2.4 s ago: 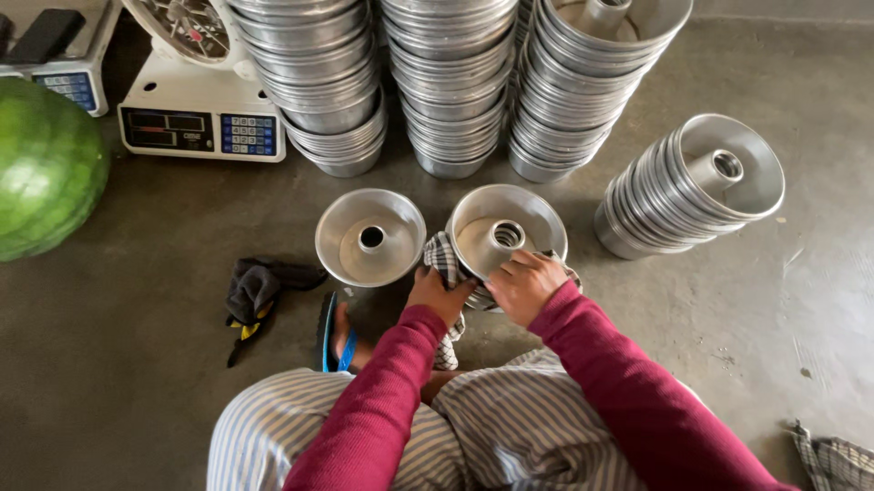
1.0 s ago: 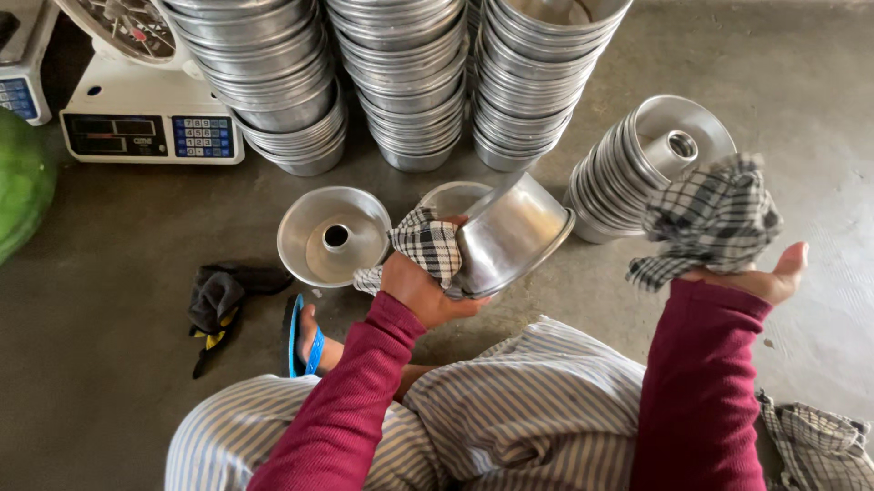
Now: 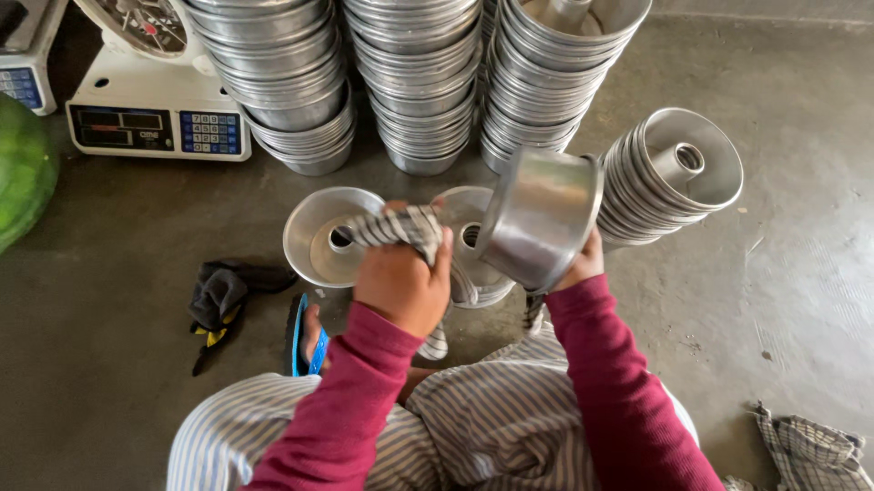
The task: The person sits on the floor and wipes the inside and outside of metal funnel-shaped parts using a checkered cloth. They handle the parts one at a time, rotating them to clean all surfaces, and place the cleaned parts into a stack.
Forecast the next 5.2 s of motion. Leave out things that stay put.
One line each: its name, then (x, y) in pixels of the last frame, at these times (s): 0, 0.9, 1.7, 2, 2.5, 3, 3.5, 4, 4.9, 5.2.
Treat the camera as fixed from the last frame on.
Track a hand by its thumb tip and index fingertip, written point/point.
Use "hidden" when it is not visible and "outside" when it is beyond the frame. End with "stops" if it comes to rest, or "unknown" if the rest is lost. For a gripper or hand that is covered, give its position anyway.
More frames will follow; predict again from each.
aluminium tube cake pan: (541, 218) (555, 220) (518, 237) (491, 248) (515, 252) (513, 250) (507, 250) (499, 259) (518, 253) (526, 293)
checkered cloth: (404, 235) (425, 230) (489, 287) (449, 287) (486, 307) (488, 309) (475, 302) (469, 297) (474, 309) (472, 324)
checkered cloth: (535, 308) (538, 313) hidden hidden hidden hidden hidden (566, 270) hidden hidden
left hand: (448, 233)/(438, 221) (407, 228)/(401, 228) (476, 269)/(477, 230) (446, 253)/(461, 248) (469, 283)/(480, 270) (477, 283)/(490, 262) (466, 270)/(477, 256) (463, 282)/(471, 258) (469, 277)/(479, 264) (489, 341)/(485, 303)
right hand: (567, 217)/(561, 192) (569, 212)/(558, 180) (517, 257)/(535, 214) (476, 294)/(476, 260) (492, 285)/(500, 242) (492, 279)/(494, 243) (486, 282)/(487, 247) (482, 277)/(485, 243) (500, 272)/(498, 236) (474, 300)/(473, 250)

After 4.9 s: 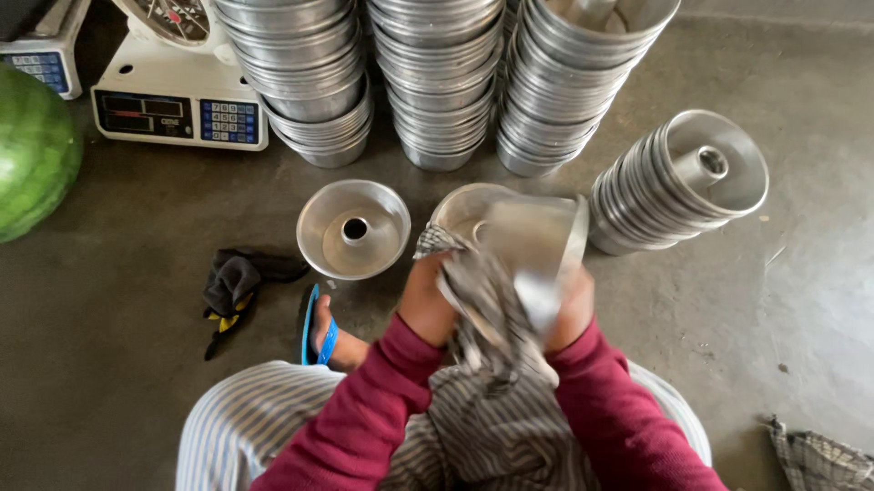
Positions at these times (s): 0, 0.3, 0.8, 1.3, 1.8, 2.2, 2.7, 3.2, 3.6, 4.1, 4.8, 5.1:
aluminium tube cake pan: (533, 252) (539, 293) (481, 258) (492, 264) (461, 261) (487, 273) (472, 257) (459, 235) (491, 260) (478, 246) (741, 119) (532, 196)
checkered cloth: (486, 307) (484, 322) (445, 334) (460, 339) (400, 303) (438, 340) (415, 303) (421, 295) (459, 323) (440, 322) (567, 234) (519, 284)
checkered cloth: hidden hidden (517, 319) (508, 278) (498, 228) (541, 279) (474, 321) (479, 298) (544, 274) (538, 255) (793, 218) (614, 236)
left hand: (482, 274)/(493, 262) (500, 340)/(498, 301) (453, 283)/(460, 263) (472, 298)/(479, 281) (414, 258)/(430, 251) (456, 305)/(461, 277) (426, 272)/(436, 258) (440, 265)/(446, 251) (464, 299)/(464, 277) (449, 286)/(444, 267) (360, 236)/(424, 206) (534, 314)/(532, 271)
right hand: (514, 271)/(514, 235) (486, 298)/(487, 248) (529, 245)/(501, 241) (490, 289)/(497, 250) (490, 277)/(491, 231) (654, 287)/(529, 265) (469, 352)/(459, 325) (460, 316)/(452, 300) (502, 288)/(496, 270) (519, 289)/(505, 256) (727, 191)/(746, 164) (580, 239)/(591, 218)

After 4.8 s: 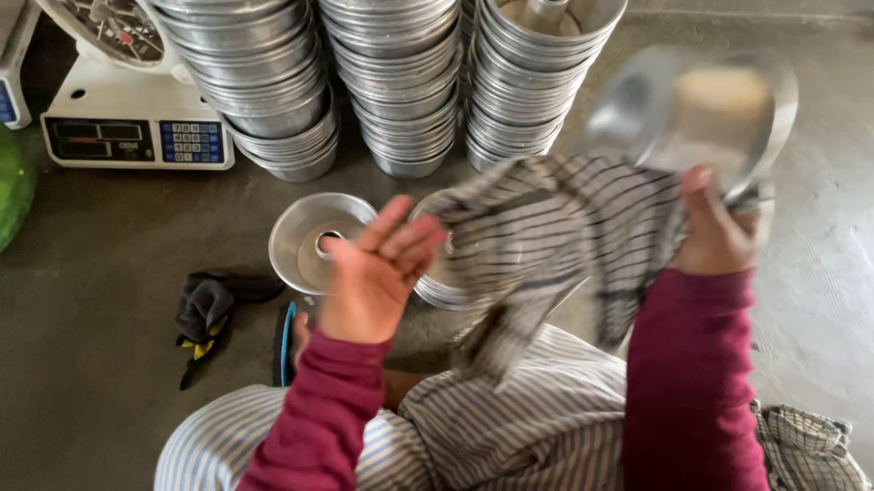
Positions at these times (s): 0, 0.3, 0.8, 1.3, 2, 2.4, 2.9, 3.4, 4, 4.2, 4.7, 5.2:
aluminium tube cake pan: (692, 120) (501, 204) (703, 139) (665, 159) stops
aluminium tube cake pan: (451, 248) (451, 248) (451, 248) (451, 248) (431, 241) (436, 236) (438, 257) (425, 251) (428, 228) (436, 225) (422, 231) (440, 230)
checkered cloth: (539, 239) (498, 291) (414, 284) (357, 263) (387, 246) (395, 242) (387, 242) (390, 239) (385, 244) (392, 247) stops
checkered cloth: (748, 211) (583, 239) (684, 153) (580, 281) (525, 292) (505, 296) (525, 295) (505, 306) (479, 303) (480, 302) (487, 289) (523, 268)
left hand: (332, 255)/(397, 220) (514, 319)/(509, 277) (392, 264)/(404, 251) (384, 265)/(375, 251) (417, 258)/(395, 259) (434, 265)/(409, 265) (421, 255)/(397, 266) (415, 263)/(401, 266) (407, 256)/(402, 254) (426, 264)/(411, 256) (432, 269)/(423, 254) (428, 274)/(416, 248)
right hand: (686, 189)/(702, 162) (551, 244)/(560, 222) (646, 168)/(696, 171) (573, 247)/(597, 228) (515, 252)/(528, 233) (507, 253)/(528, 221) (521, 244)/(532, 239) (511, 252)/(523, 244) (442, 279)/(463, 233) (445, 279)/(465, 231) (460, 248)/(485, 204) (516, 222)/(518, 205)

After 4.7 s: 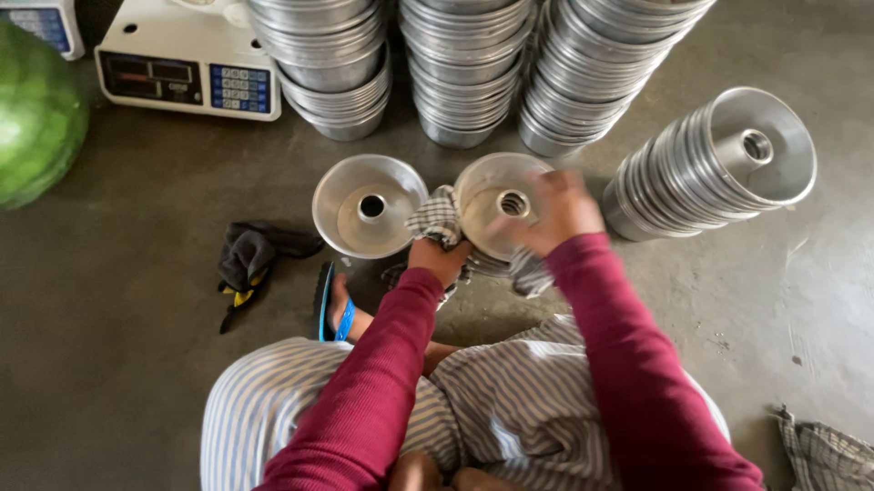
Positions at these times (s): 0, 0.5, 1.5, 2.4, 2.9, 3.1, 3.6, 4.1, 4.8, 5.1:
aluminium tube cake pan: (511, 206) (514, 211) (512, 218) (553, 174) (533, 193) (532, 193) (635, 155) (580, 149) (458, 184) (454, 189)
checkered cloth: (436, 220) (434, 225) (437, 230) (436, 224) (428, 224) (424, 225) (456, 234) (471, 250) (354, 215) (374, 224)
checkered cloth: (530, 270) (564, 252) (556, 280) (574, 261) (564, 267) (563, 271) (581, 266) (539, 275) (476, 310) (476, 310)
left hand: (470, 245)/(461, 229) (467, 249)/(456, 222) (475, 261)/(460, 217) (474, 240)/(449, 223) (448, 234)/(439, 239) (440, 231)/(436, 242) (467, 219)/(461, 214) (473, 231)/(435, 209) (360, 227)/(374, 210) (339, 212)/(384, 192)
right hand: (506, 226)/(536, 182) (561, 203)/(565, 186) (564, 225)/(566, 184) (606, 210)/(619, 220) (584, 226)/(597, 239) (583, 226)/(595, 240) (643, 212)/(650, 213) (587, 220)/(570, 220) (496, 244)/(482, 241) (497, 234)/(489, 229)

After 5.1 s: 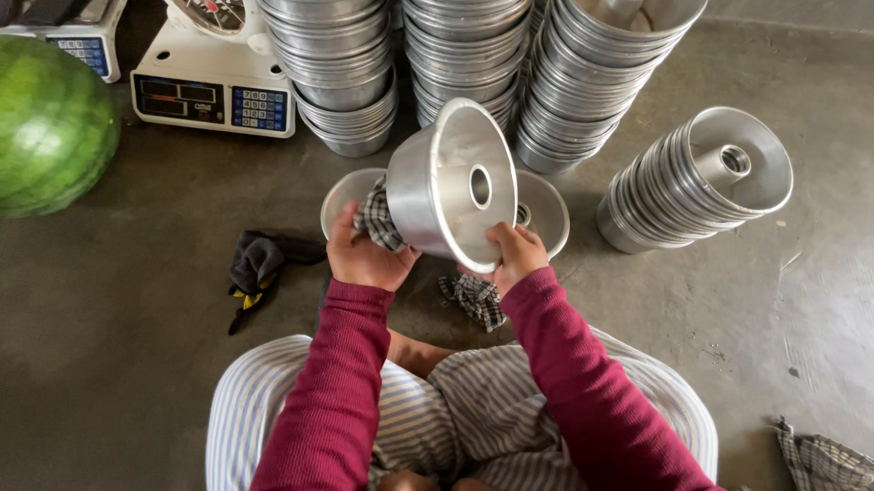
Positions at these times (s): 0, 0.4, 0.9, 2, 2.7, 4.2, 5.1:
aluminium tube cake pan: (455, 185) (441, 200) (438, 198) (450, 223) (502, 242) (527, 267) (532, 278)
checkered cloth: (380, 218) (376, 262) (394, 255) (398, 241) (450, 264) (487, 288) (500, 307)
checkered cloth: (474, 299) (474, 299) (474, 299) (632, 157) hidden hidden hidden
left hand: (347, 206)/(389, 189) (371, 230)/(387, 199) (404, 247)/(405, 216) (387, 242)/(398, 226) (456, 277)/(448, 233) (486, 322)/(485, 266) (486, 340)/(485, 282)
right hand: (495, 231)/(488, 227) (486, 234)/(467, 233) (470, 242)/(462, 245) (685, 192)/(663, 163) (530, 181)/(483, 184) (511, 248)/(496, 224) (522, 246)/(501, 230)

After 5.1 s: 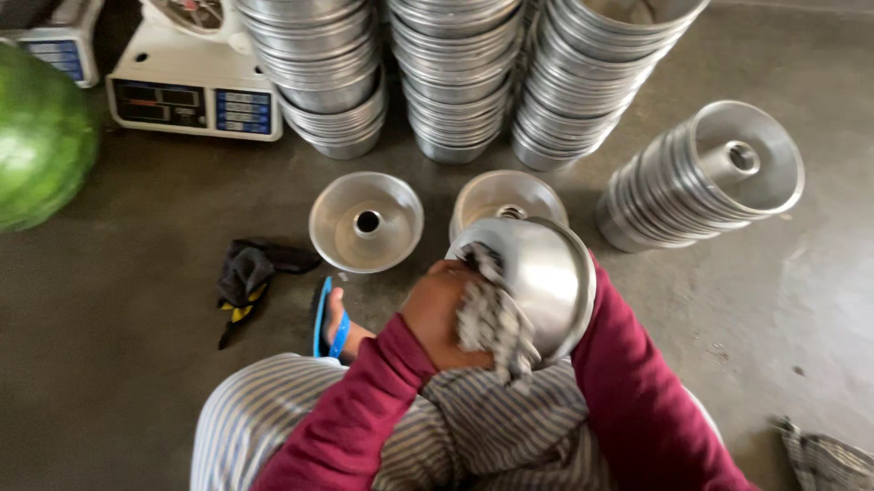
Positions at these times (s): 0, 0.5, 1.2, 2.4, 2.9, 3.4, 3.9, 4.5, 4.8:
aluminium tube cake pan: (526, 286) (518, 294) (498, 250) (492, 265) (486, 268) (494, 275) (464, 247) (474, 240) (499, 207)
checkered cloth: (493, 316) (484, 317) (462, 275) (440, 284) (430, 272) (458, 290) (398, 250) (425, 262) (428, 227)
checkered cloth: hidden hidden (544, 185) hidden (527, 264) (528, 222) (503, 181) (501, 277) (527, 272)
left hand: (479, 350)/(477, 291) (472, 351)/(478, 306) (461, 274)/(463, 245) (445, 297)/(450, 256) (437, 285)/(442, 248) (449, 303)/(460, 271) (413, 273)/(418, 256) (436, 275)/(442, 276) (425, 222)/(437, 217)
right hand: (514, 254)/(493, 237) (502, 257)/(480, 244) (469, 279)/(480, 240) (472, 270)/(469, 234) (469, 260)/(466, 232) (485, 256)/(470, 241) (528, 251)/(519, 218) (499, 303)/(489, 242) (516, 283)/(513, 256)

